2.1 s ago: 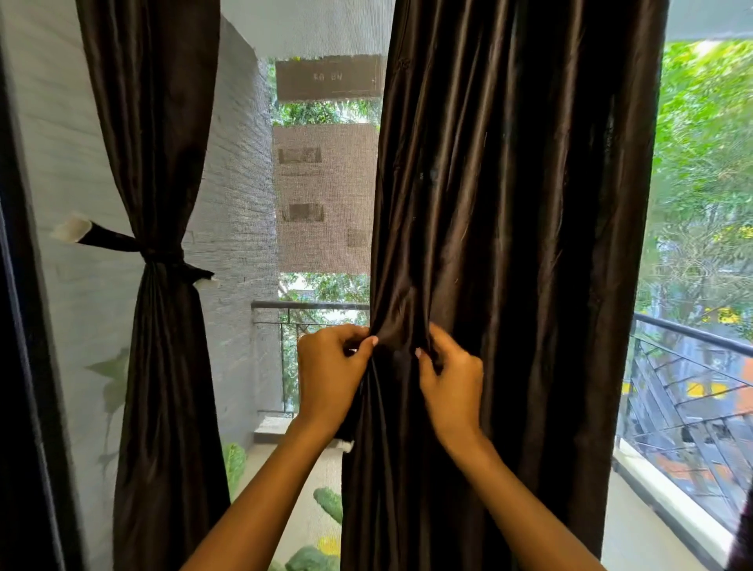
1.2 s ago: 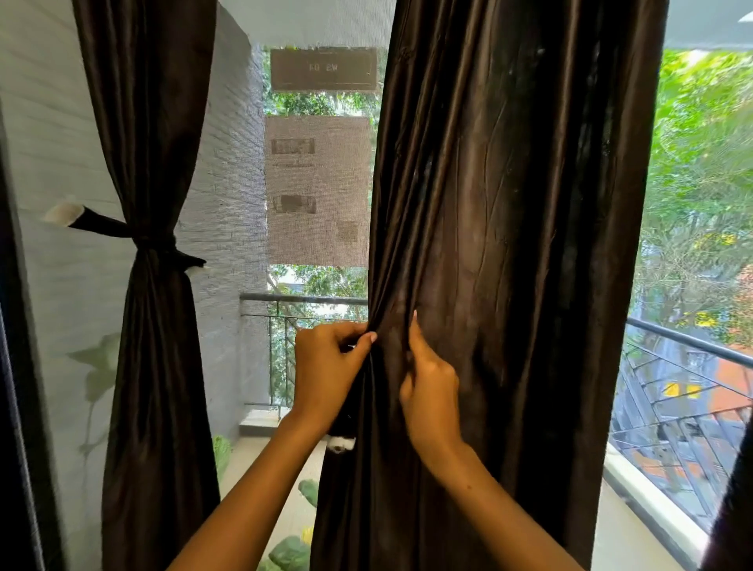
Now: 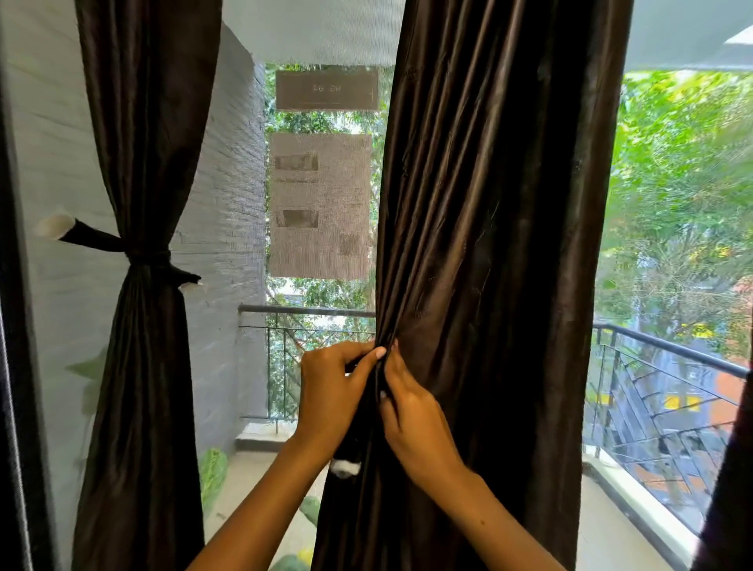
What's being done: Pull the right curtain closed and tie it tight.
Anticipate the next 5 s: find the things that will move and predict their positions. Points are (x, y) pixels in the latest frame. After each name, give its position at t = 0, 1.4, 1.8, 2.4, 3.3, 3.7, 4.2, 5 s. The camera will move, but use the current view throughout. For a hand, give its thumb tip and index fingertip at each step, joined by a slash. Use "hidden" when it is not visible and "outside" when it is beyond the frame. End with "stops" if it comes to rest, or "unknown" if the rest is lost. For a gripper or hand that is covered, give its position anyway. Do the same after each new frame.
dark brown curtain: (485, 283) (505, 265) (491, 271) (494, 265) (507, 269) (472, 262) (488, 271) (461, 260)
dark tieback with white ends: (353, 436) (353, 430) (350, 433) (342, 434) (350, 438) (356, 443) (367, 439) (397, 442)
left hand: (382, 348)/(384, 341) (382, 346)/(377, 342) (379, 347)/(376, 340) (372, 345)/(369, 338) (381, 350)/(381, 344) (389, 352)/(390, 343) (398, 350)/(399, 349) (426, 356)/(428, 363)
right hand: (385, 391)/(385, 335) (404, 366)/(449, 318) (425, 389)/(418, 336) (401, 354)/(425, 324) (415, 362)/(472, 319) (430, 382)/(440, 332) (394, 412)/(389, 357) (421, 396)/(442, 345)

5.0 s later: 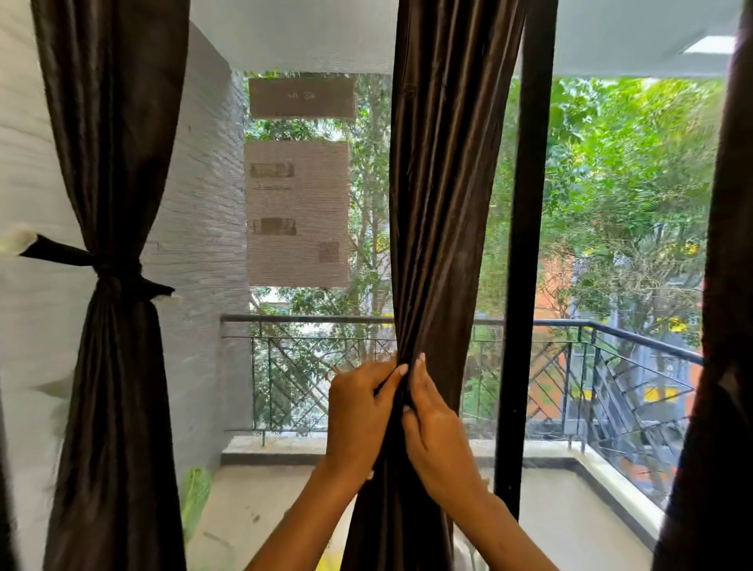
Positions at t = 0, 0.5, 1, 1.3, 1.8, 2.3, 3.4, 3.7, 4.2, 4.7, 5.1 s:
dark brown curtain: (439, 265) (437, 266) (415, 276) (439, 278) (420, 280) (420, 279) (406, 281) (407, 290) (401, 282) (409, 283) (411, 290)
dark tieback with white ends: (379, 453) (380, 450) (360, 381) (359, 384) (367, 391) (373, 380) (431, 404) (400, 379) (390, 359) (392, 372) (397, 372)
left hand: (406, 363)/(408, 370) (415, 371)/(409, 354) (386, 365)/(383, 353) (387, 367)/(383, 352) (388, 367)/(391, 353) (397, 366)/(388, 354) (377, 369)/(350, 351) (386, 363)/(361, 345) (386, 362)/(381, 349) (396, 359)/(389, 356) (394, 362)/(389, 356)
right hand: (403, 404)/(422, 351) (397, 401)/(393, 360) (410, 383)/(437, 340) (403, 372)/(456, 333) (407, 413)/(400, 364) (425, 379)/(458, 345) (407, 383)/(411, 364) (413, 349)/(428, 351) (402, 369)/(404, 352) (360, 420)/(369, 389) (400, 402)/(387, 387)

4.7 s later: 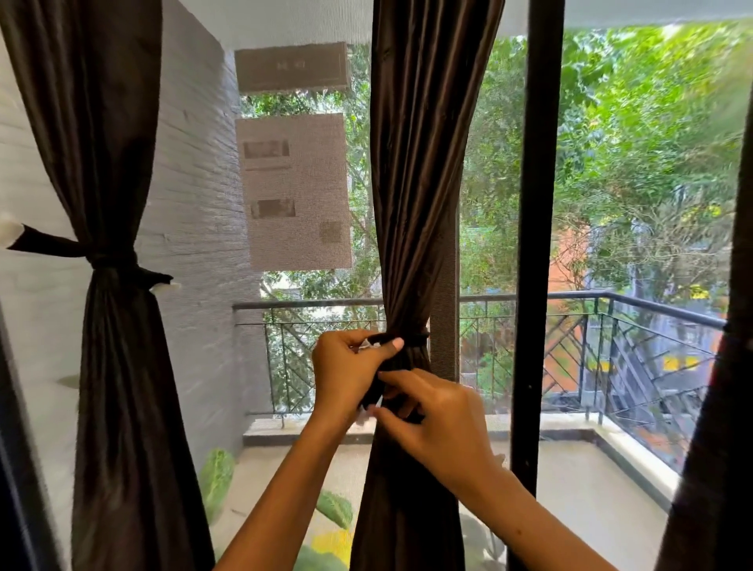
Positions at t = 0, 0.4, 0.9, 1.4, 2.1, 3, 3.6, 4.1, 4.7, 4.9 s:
dark brown curtain: (412, 259) (414, 266) (410, 262) (405, 239) (400, 251) (423, 248) (422, 246) (424, 245) (418, 251) (439, 255)
dark tieback with white ends: (398, 353) (403, 354) (416, 333) (413, 345) (392, 343) (419, 347) (418, 341) (422, 357) (417, 351) (433, 354)
left hand: (401, 340)/(394, 337) (400, 343)/(394, 337) (426, 353)/(404, 339) (412, 353)/(412, 340) (370, 329)/(379, 302) (407, 328)/(405, 308) (407, 326)/(406, 310) (405, 342)/(408, 318) (407, 330)/(407, 310) (420, 326)/(421, 305)
right hand: (365, 406)/(374, 372) (407, 384)/(393, 370) (432, 319)/(442, 324) (422, 352)/(420, 315) (405, 356)/(422, 333) (445, 336)/(441, 338) (439, 340)/(441, 343) (423, 363)/(442, 337) (414, 363)/(438, 332) (433, 361)/(448, 343)

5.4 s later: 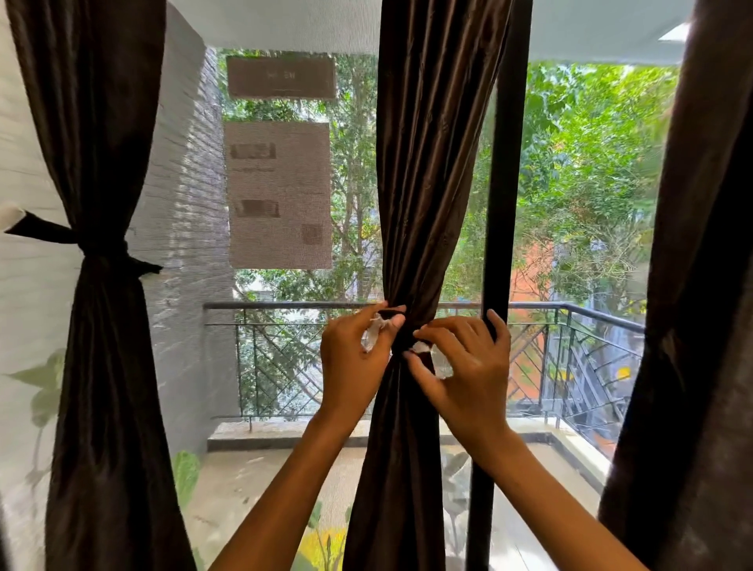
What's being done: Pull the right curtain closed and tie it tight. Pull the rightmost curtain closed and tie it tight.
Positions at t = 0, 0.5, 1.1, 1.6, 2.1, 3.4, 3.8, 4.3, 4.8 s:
dark brown curtain: (415, 259) (410, 252) (433, 246) outside stops
dark tieback with white ends: (407, 337) (401, 343) (418, 346) (466, 333) stops
dark brown curtain: (700, 294) (700, 294) (700, 294) (700, 294) (700, 294) outside outside outside outside
left hand: (401, 312)/(403, 301) (382, 328)/(379, 311) (381, 333)/(384, 321) (480, 254)/(486, 230) outside outside outside outside outside
right hand: (413, 344)/(417, 338) (428, 349)/(427, 352) (469, 349)/(472, 358) (564, 265)/(574, 235) outside outside outside outside outside

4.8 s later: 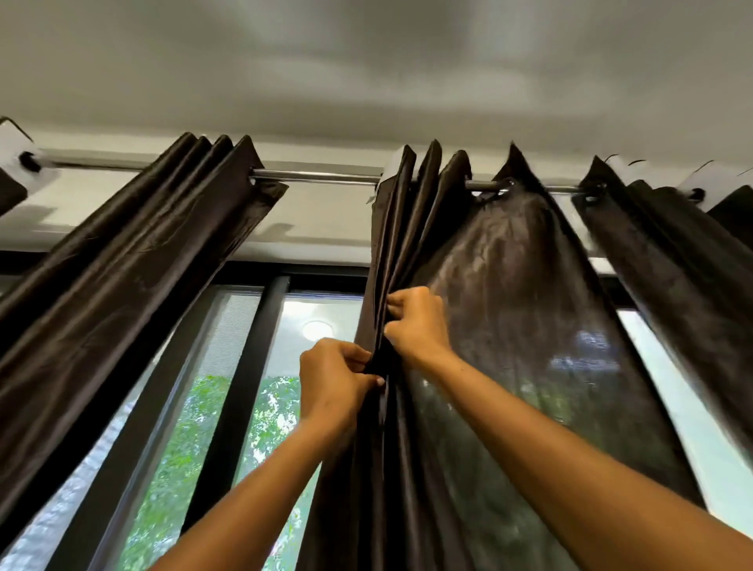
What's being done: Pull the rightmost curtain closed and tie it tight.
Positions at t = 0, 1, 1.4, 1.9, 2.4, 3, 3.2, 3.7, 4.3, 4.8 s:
dark brown curtain: (494, 353) (470, 310) (433, 288) (411, 319) (393, 375) outside outside outside outside outside
left hand: (381, 380)/(370, 356) (407, 289)/(384, 281) (375, 283)/(377, 270) (383, 284)/(382, 267) (367, 478)/(362, 457) outside outside unknown
right hand: (396, 333)/(388, 331) (507, 255)/(525, 264) (465, 242)/(458, 248) (447, 269)/(429, 260) (427, 444)/(443, 417) outside unknown

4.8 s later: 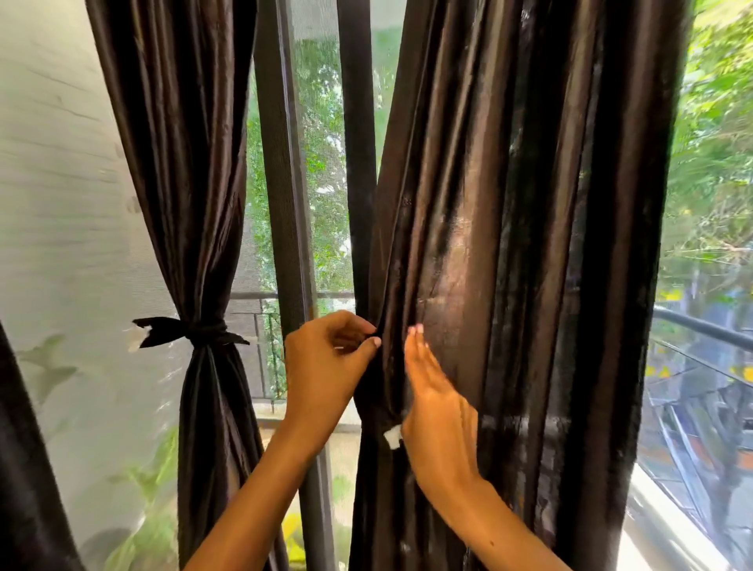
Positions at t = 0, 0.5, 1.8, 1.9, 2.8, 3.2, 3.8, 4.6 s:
dark brown curtain: (512, 283) (510, 288) (504, 279) (505, 277) (496, 275) (505, 276) (524, 271) (509, 264)
dark tieback with white ends: (376, 406) (354, 412) (348, 410) (352, 410) (359, 412) (370, 415) (372, 416) (404, 423)
left hand: (377, 338)/(376, 332) (383, 338)/(360, 327) (375, 335)/(353, 334) (374, 335)/(352, 334) (365, 336)/(346, 342) (393, 332)/(378, 326) (389, 341)/(365, 326) (424, 343)/(394, 319)
right hand: (422, 422)/(409, 332) (405, 362)/(448, 309) (422, 338)/(450, 311) (414, 349)/(427, 322) (404, 372)/(393, 332) (393, 408)/(382, 348) (426, 337)/(485, 294) (416, 390)/(417, 337)

